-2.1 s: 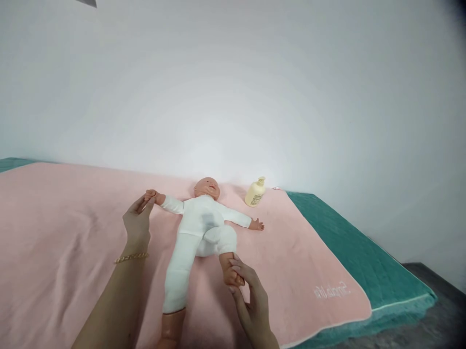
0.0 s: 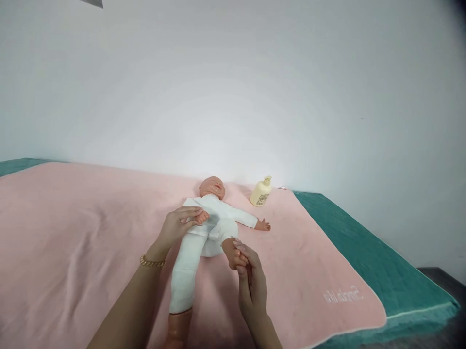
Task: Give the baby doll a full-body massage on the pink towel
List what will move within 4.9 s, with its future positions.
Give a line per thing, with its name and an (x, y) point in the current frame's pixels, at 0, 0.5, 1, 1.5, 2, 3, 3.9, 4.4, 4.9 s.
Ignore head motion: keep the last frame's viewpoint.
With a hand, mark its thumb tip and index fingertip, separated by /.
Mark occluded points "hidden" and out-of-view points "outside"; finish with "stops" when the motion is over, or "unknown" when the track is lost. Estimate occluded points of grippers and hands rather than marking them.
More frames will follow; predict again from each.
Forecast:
left hand: (200, 220)/(202, 214) (199, 217)/(202, 212) (164, 200)/(158, 195) (153, 209)/(149, 207) (153, 207)/(152, 206) (199, 218)/(199, 208) (180, 202)/(178, 194) (152, 207)/(151, 205) unknown
right hand: (243, 264)/(239, 246) (239, 263)/(237, 243) (250, 302)/(250, 268) (238, 346)/(238, 306) (232, 345)/(235, 308) (250, 250)/(246, 231) (255, 288)/(251, 261) (243, 336)/(239, 302) (233, 348)/(231, 319)

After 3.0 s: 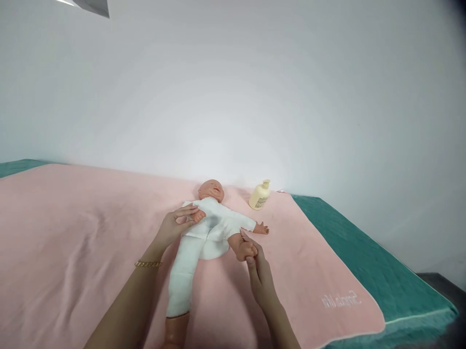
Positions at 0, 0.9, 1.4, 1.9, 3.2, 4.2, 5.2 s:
left hand: (198, 221)/(198, 210) (179, 204)/(178, 196) (151, 210)/(150, 208) unknown
right hand: (248, 253)/(244, 233) (253, 291)/(249, 264) (240, 341)/(236, 305) outside/(229, 322) (237, 260)/(235, 240) (238, 312)/(237, 283) (246, 315)/(238, 287)

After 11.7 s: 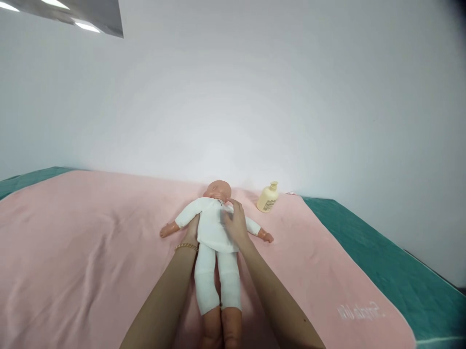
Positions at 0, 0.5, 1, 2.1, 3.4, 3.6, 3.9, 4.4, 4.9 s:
right hand: (227, 211)/(227, 199) (238, 236)/(229, 238) (234, 239)/(223, 239) (235, 236)/(225, 237) (230, 232)/(223, 231) (234, 223)/(227, 222) (226, 207)/(220, 210) (226, 212)/(220, 212) (223, 213)/(218, 211)

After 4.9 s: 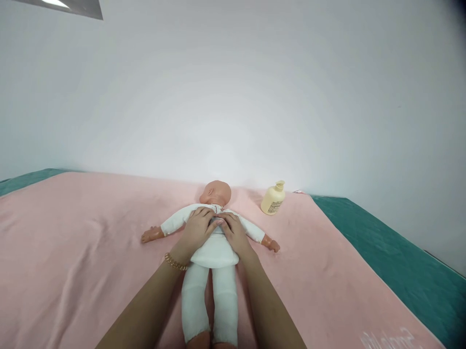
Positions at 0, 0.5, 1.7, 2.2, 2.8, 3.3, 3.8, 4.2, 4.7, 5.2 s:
left hand: (220, 220)/(219, 218) (221, 220)/(220, 215) (223, 263)/(221, 269) unknown
right hand: (220, 220)/(215, 217) (219, 220)/(215, 214) (228, 256)/(231, 269) (226, 255)/(234, 267) (225, 248)/(226, 260) (225, 240)/(223, 253) (223, 235)/(221, 249) (227, 217)/(220, 220) (224, 211)/(217, 218) (223, 206)/(216, 215)

